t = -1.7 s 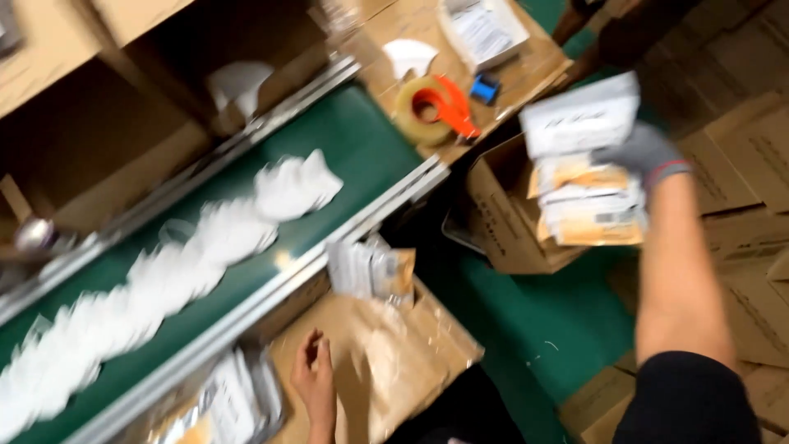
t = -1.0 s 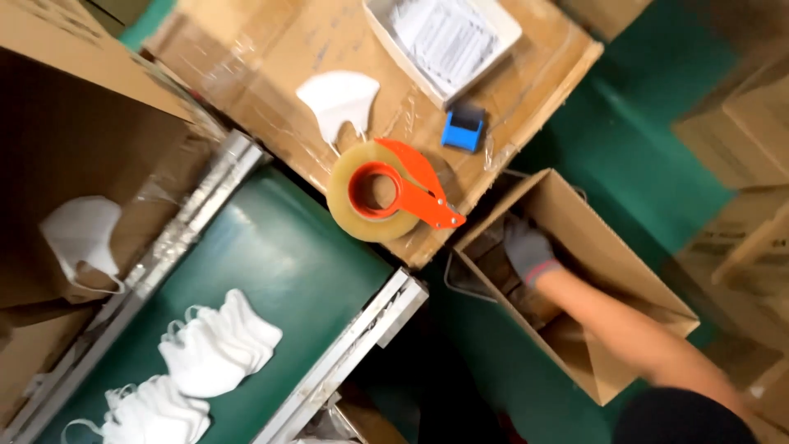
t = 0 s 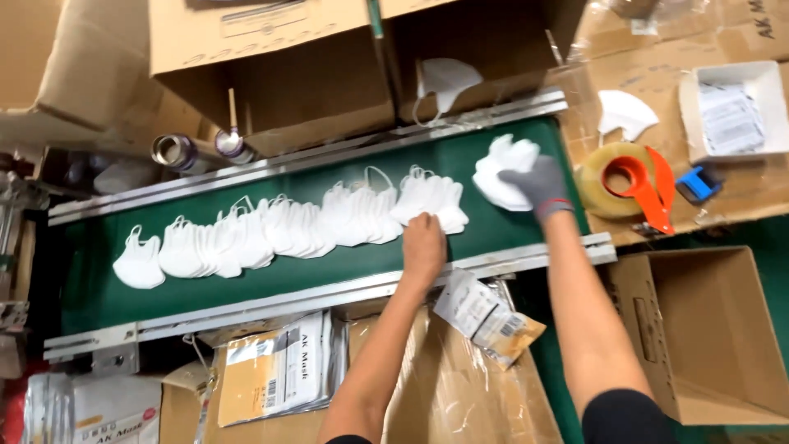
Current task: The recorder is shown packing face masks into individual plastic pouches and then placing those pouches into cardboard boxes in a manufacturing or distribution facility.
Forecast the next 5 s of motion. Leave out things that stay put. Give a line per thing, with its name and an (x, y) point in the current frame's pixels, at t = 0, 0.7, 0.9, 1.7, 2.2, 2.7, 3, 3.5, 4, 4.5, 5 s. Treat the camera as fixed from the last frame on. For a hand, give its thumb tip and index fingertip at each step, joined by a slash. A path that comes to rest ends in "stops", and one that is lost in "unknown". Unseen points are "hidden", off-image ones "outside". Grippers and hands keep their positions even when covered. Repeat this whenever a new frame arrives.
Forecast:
stack of white face masks: (507, 173) (504, 196) (426, 188) (381, 236) (372, 237) (474, 182) (394, 299) (375, 322) (365, 328) (367, 351) hidden
white and orange mask pouch: (271, 370) (271, 370) (271, 370) (271, 370) (271, 370) (271, 370) (292, 365) (298, 365) (296, 367) (310, 402) (391, 342)
left hand: (439, 232)/(437, 227) (395, 205)/(380, 199) (440, 218)/(438, 211) (381, 252)/(358, 224) (376, 254)/(327, 224) (314, 346)/(315, 346) (335, 330)/(334, 327) (342, 329)/(340, 320) (343, 344)/(340, 338) (361, 357)/(362, 354) (418, 362)/(416, 344)
right hand: (467, 188)/(487, 179) (500, 194)/(510, 171) (444, 188)/(451, 175) (389, 238)/(387, 200) (390, 256)/(389, 219) (414, 228)/(409, 219) (410, 290)/(411, 262) (392, 320)/(398, 288) (380, 332)/(377, 313) (379, 348)/(386, 327) (419, 341)/(409, 315)

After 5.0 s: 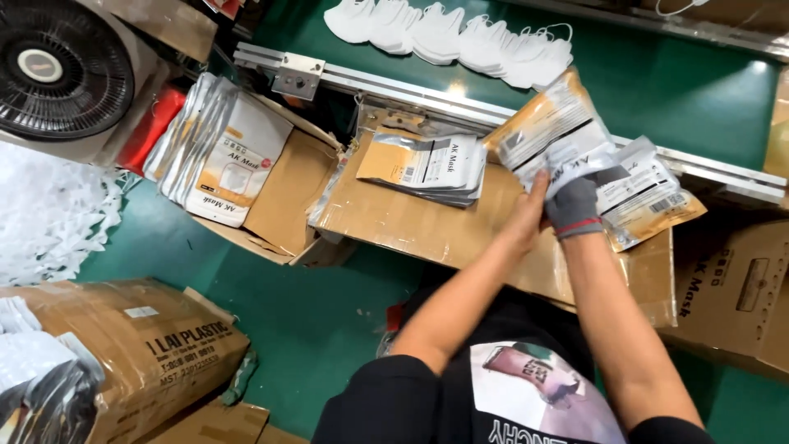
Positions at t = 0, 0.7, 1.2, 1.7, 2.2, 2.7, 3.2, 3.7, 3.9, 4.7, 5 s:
white and orange mask pouch: (555, 138) (538, 160) (480, 148) (637, 204) (565, 221) stops
stack of white face masks: (530, 59) (530, 59) (530, 59) (530, 59) (530, 59) (570, 21) outside outside (534, 5) outside (546, 21)
left hand: (543, 186)/(536, 181) (528, 106)/(523, 108) (448, 91)/(447, 104) (546, 230)/(546, 230) (501, 128)/(501, 126) (512, 76)/(508, 75) (535, 77)/(525, 64) (483, 68)/(469, 58) (486, 104)/(480, 72) (505, 86)/(495, 84) (498, 99)/(491, 70)
right hand: (540, 180)/(547, 152) (537, 134)/(544, 135) (522, 222)/(527, 208) (632, 207)/(645, 190) (587, 213)/(608, 206) (533, 73)/(545, 80) (549, 62)/(554, 53) (503, 69)/(511, 33) (504, 88)/(508, 53) (561, 67)/(564, 64) (514, 91)/(525, 63)

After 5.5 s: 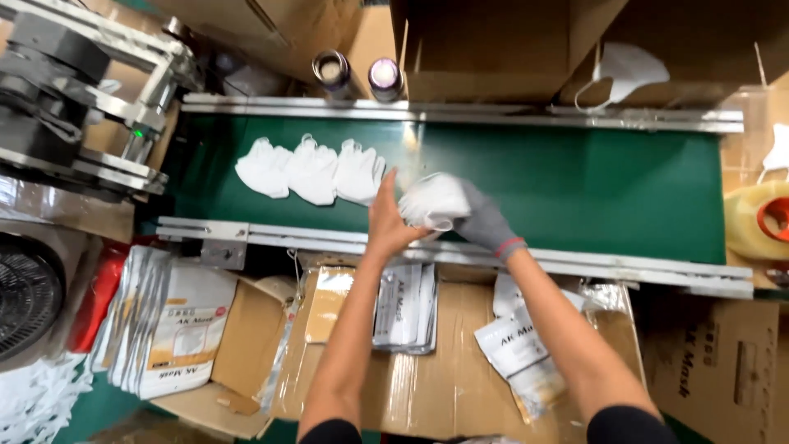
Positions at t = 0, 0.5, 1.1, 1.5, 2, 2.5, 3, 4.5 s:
stack of white face masks: (434, 201) (481, 169) (446, 254) (408, 298) (464, 296) hidden hidden hidden
white and orange mask pouch: (367, 306) (367, 306) (358, 295) (354, 308) (430, 258) (428, 269) (471, 380) (533, 314)
left hand: (436, 221)/(397, 173) (406, 255)/(394, 242) (398, 281)/(397, 278) (400, 297)/(392, 282) (456, 292)/(451, 284) (444, 303)/(462, 299) (454, 314)/(449, 302) (450, 299)/(448, 292)
right hand: (449, 222)/(450, 183) (456, 208)/(469, 175) (463, 238)/(460, 231) (429, 289)/(420, 275) (463, 279)/(470, 260) (451, 276)/(460, 252) (502, 356)/(506, 346) (556, 246)/(574, 238)

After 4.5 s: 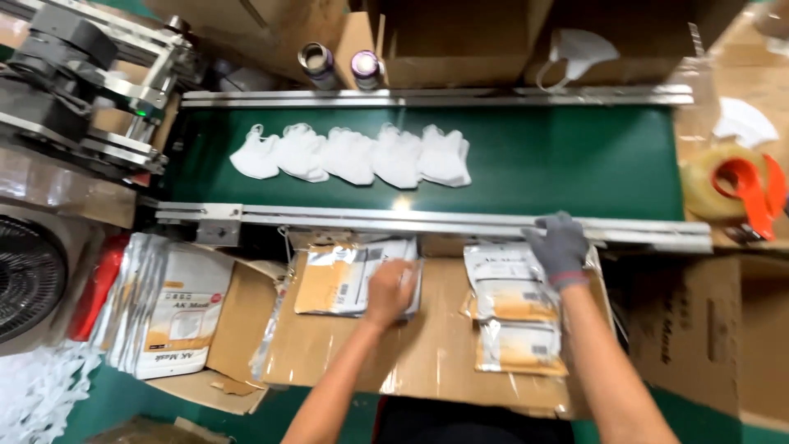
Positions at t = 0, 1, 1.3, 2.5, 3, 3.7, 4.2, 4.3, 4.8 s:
stack of white face masks: (425, 157) (454, 150) (437, 151) (397, 177) (398, 170) (416, 218) (398, 229) (400, 233) (388, 273)
left hand: (420, 277)/(418, 270) (367, 165)/(356, 164) (381, 166)/(361, 152) (391, 196)/(388, 177) (396, 199)/(371, 174) (377, 290)/(369, 285) (381, 262)/(382, 259) (379, 266)/(374, 262) (371, 275)/(369, 274)
right hand: (519, 231)/(537, 225) (466, 155)/(470, 143) (449, 157)/(454, 148) (419, 187)/(418, 157) (410, 195)/(412, 183) (440, 205)/(441, 199) (423, 229)/(425, 213) (427, 227)/(428, 211) (406, 262)/(405, 258)

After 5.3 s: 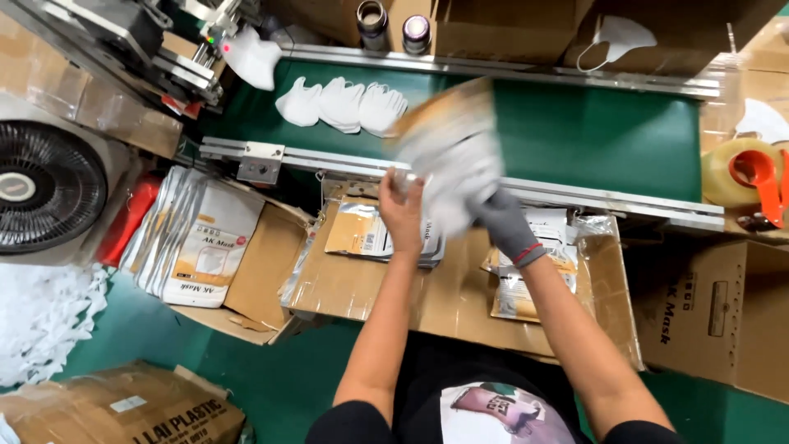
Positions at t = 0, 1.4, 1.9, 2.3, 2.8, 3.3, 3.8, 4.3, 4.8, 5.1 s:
white and orange mask pouch: (450, 154) (446, 250) (477, 251) (474, 235) (526, 289) stops
stack of white face masks: (380, 110) (380, 110) (380, 110) (380, 110) (380, 110) (411, 80) (469, 48) (462, 49) (436, 36) (415, 69)
left hand: (436, 186)/(420, 174) (444, 196)/(437, 200) (462, 195)/(453, 202) (445, 192)/(442, 200) (429, 203)/(428, 199) (410, 130)/(393, 121) (427, 123)/(424, 123) (447, 129)/(440, 126) (416, 121)/(407, 117) (411, 149)/(398, 123)
right hand: (472, 193)/(470, 184) (470, 255)/(474, 260) (504, 244)/(498, 246) (506, 273)/(505, 263) (567, 251)/(596, 237) (422, 134)/(443, 128) (469, 119)/(476, 108) (469, 111)/(470, 104) (443, 109)/(447, 91) (420, 138)/(424, 111)

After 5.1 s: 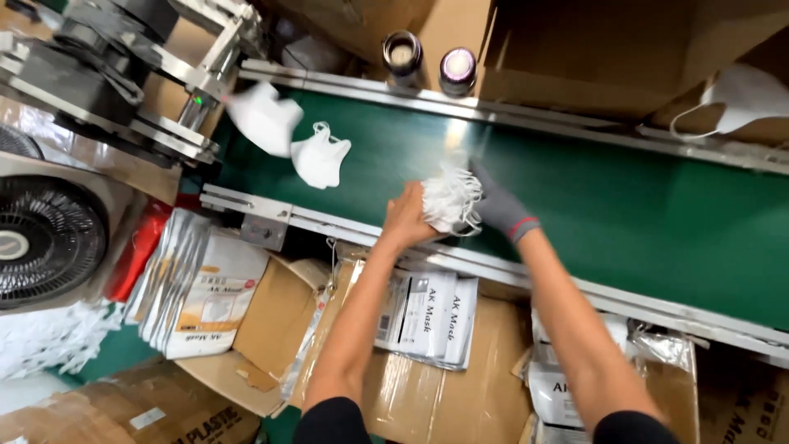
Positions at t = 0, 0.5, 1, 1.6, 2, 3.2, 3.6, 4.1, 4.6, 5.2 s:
white and orange mask pouch: (555, 397) (555, 397) (555, 397) (555, 397) (555, 397) (555, 397) (555, 397) (555, 397) (555, 397) (517, 412)
stack of white face masks: (450, 200) (446, 234) (494, 296) (500, 323) (472, 342) hidden hidden hidden hidden hidden
white and orange mask pouch: (394, 311) (394, 311) (390, 300) (398, 286) (394, 321) (514, 334) (503, 399) (459, 386) outside (537, 358)
left hand: (446, 221)/(432, 189) (456, 235)/(430, 190) (435, 309)/(428, 306) (446, 277)/(446, 275) (447, 319)/(439, 308) (492, 368)/(491, 355) (481, 333)/(478, 323) (438, 299)/(434, 299) (563, 418)/(552, 374) (519, 425)/(510, 341)
right hand: (458, 211)/(465, 172) (457, 242)/(469, 200) (518, 250)/(526, 233) (522, 287)/(533, 266) (498, 312)/(493, 293) (517, 331)/(518, 305) (513, 373)/(530, 361) (504, 428)/(507, 419) outside/(708, 409) (613, 370)/(595, 372)

